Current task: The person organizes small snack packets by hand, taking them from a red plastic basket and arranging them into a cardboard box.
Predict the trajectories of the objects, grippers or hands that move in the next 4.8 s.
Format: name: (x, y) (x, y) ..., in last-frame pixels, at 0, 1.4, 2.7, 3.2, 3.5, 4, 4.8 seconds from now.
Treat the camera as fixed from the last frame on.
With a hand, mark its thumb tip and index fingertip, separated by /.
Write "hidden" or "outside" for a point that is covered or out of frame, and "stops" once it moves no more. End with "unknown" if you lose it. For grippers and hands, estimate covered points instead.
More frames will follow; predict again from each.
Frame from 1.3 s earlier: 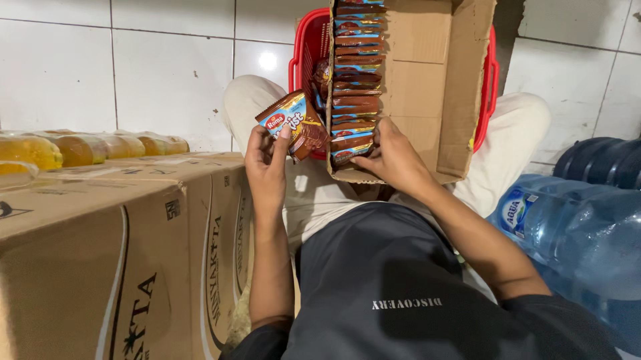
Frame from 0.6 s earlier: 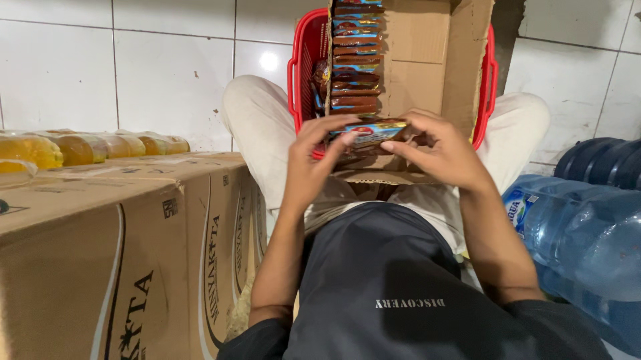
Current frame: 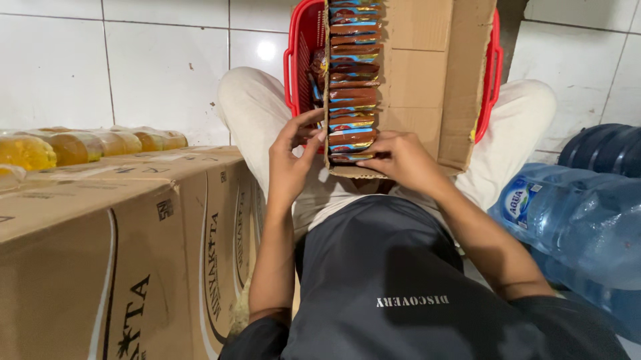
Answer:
open cardboard box: (404, 72) (343, 72) (336, 68) (334, 68) (336, 69) (336, 70) (346, 73)
bunch of brown and blue snack packets: hidden (430, 61) (414, 62) (414, 59) (427, 51) (460, 51) (387, 106)
left hand: (323, 134)/(319, 111) (278, 107)/(272, 93) (417, 91)/(422, 47) (421, 93)/(429, 51) (426, 92)/(432, 51) (431, 96)/(432, 47) (277, 114)/(265, 89)
right hand: (362, 165)/(360, 151) (414, 97)/(415, 87) (419, 53)/(420, 65) (414, 54)/(425, 82) (407, 51)/(444, 49) (430, 64)/(479, 35) (380, 132)/(388, 85)

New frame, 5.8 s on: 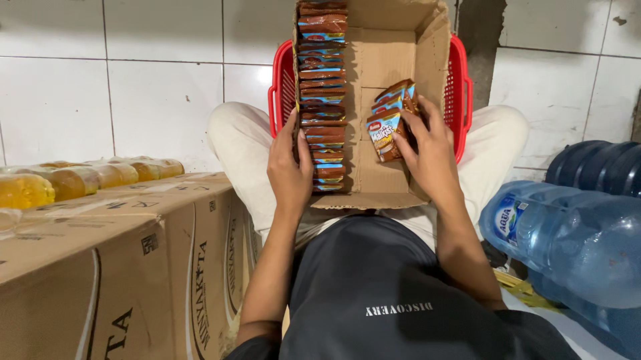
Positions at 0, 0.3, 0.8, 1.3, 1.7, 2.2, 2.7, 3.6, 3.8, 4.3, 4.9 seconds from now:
bunch of brown and blue snack packets: (393, 120) (387, 125) (383, 129) (388, 126) (390, 120) (391, 110) stops
brown and blue snack packet: hidden hidden hidden hidden (383, 136) (381, 139) (346, 101) (321, 107) (324, 109) hidden hidden
left hand: (300, 134)/(293, 112) (300, 133)/(293, 112) (310, 140)/(305, 114) (333, 123)/(319, 102) (331, 121)/(321, 110) (318, 118)/(319, 109) (308, 117)/(315, 113) (296, 113)/(284, 86) (314, 116)/(302, 82) (320, 113)/(304, 79) (332, 121)/(321, 87)
right hand: (393, 137)/(404, 111) (381, 155)/(399, 123) (382, 148)/(399, 127) (384, 153)/(392, 126) (399, 141)/(403, 128) (392, 152)/(392, 127) (362, 112)/(368, 96) (340, 114)/(334, 105) (352, 103)/(352, 86) (344, 115)/(347, 89) (326, 66)/(347, 41)

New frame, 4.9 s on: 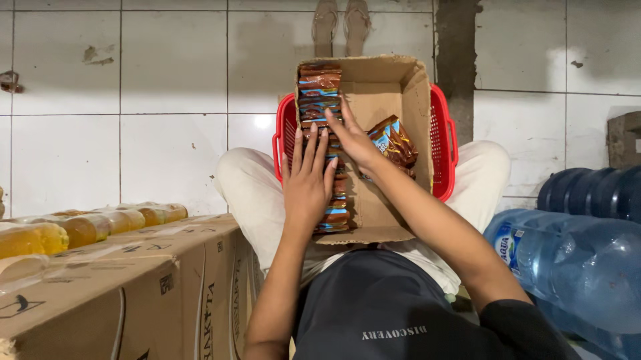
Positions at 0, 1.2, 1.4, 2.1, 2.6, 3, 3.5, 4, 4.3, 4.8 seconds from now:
brown and blue snack packet: hidden hidden hidden (387, 146) (384, 145) (384, 146) (374, 90) (373, 95) (368, 104) (344, 114)
left hand: (334, 161)/(324, 131) (328, 160)/(323, 131) (329, 160)/(324, 131) (330, 162)/(326, 134) (329, 162)/(325, 134) (329, 159)/(325, 132) (326, 135)/(317, 111) (334, 137)/(316, 117) (340, 139)/(316, 119) (340, 139)/(318, 123)
right hand: (327, 112)/(343, 89) (350, 114)/(356, 99) (347, 141)/(355, 127) (352, 182)/(352, 167) (386, 188)/(384, 153) (381, 177)/(388, 164) (370, 102)/(385, 89) (373, 105)/(385, 89) (370, 110)/(379, 95) (353, 122)/(355, 106)

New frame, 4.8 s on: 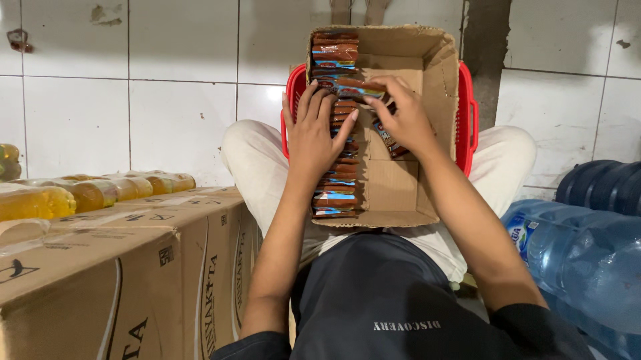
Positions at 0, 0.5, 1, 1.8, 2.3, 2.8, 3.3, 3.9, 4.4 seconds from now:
brown and blue snack packet: (360, 90) (354, 90) (335, 93) hidden hidden hidden hidden hidden hidden
left hand: (354, 116)/(332, 97) (351, 113)/(332, 100) (323, 111)/(308, 80) (350, 116)/(335, 81) (344, 117)/(339, 84) (343, 115)/(338, 84) (339, 115)/(333, 84) (337, 114)/(332, 83) (336, 117)/(327, 87)
right hand: (369, 98)/(372, 81) (368, 91)/(372, 80) (349, 92)/(357, 79) (371, 96)/(362, 83) (365, 57)/(349, 64) (389, 102)/(380, 96) (367, 147)/(359, 141) (368, 163)/(357, 155) (355, 126)/(364, 112)

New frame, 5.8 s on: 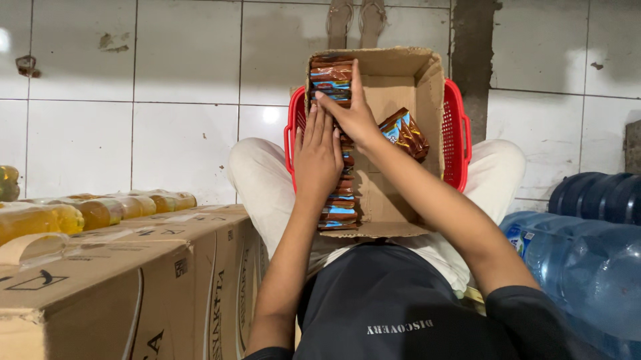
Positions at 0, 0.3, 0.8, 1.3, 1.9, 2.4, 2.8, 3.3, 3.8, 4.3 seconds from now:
bunch of brown and blue snack packets: (405, 136) (405, 136) (401, 148) (405, 163) (362, 153) (348, 139) (349, 141) (354, 154) stops
brown and blue snack packet: hidden hidden hidden (407, 147) (405, 127) (371, 72) stops
left hand: (335, 132)/(325, 105) (336, 132)/(327, 104) (342, 134)/(322, 102) (391, 165)/(373, 137) (350, 145)/(347, 137) (346, 143)/(335, 132) stops
right hand: (323, 94)/(358, 60) (369, 112)/(383, 67) (384, 151)/(409, 88) (396, 154)/(408, 128) (407, 124)/(406, 112) (374, 75)/(379, 66) (378, 67)/(387, 66) (381, 70)/(385, 72) stops

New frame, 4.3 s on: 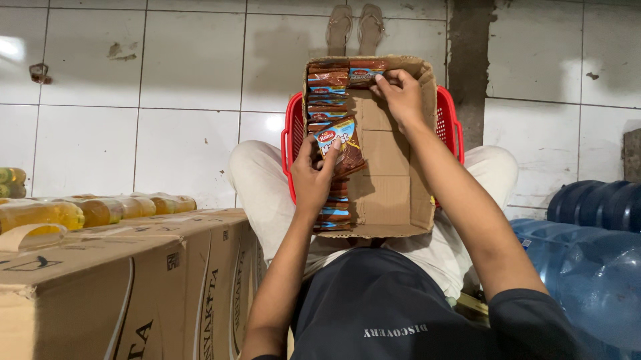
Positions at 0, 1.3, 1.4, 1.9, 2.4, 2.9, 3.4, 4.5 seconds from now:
brown and blue snack packet: hidden hidden hidden (331, 139) (376, 101) (371, 82) stops
left hand: (336, 143)/(329, 136) (338, 141)/(330, 132) (337, 141)/(330, 133) (328, 142)/(321, 132) (308, 137)/(316, 134) (314, 137)/(320, 134) (318, 137)/(322, 135) (319, 139)/(322, 136)
right hand: (378, 76)/(380, 76) (371, 85)/(377, 83) (373, 85)/(381, 82) (348, 153)/(351, 121) (386, 109)/(385, 99) (373, 91)/(387, 80) (371, 86)/(378, 77) (367, 90)/(375, 82)

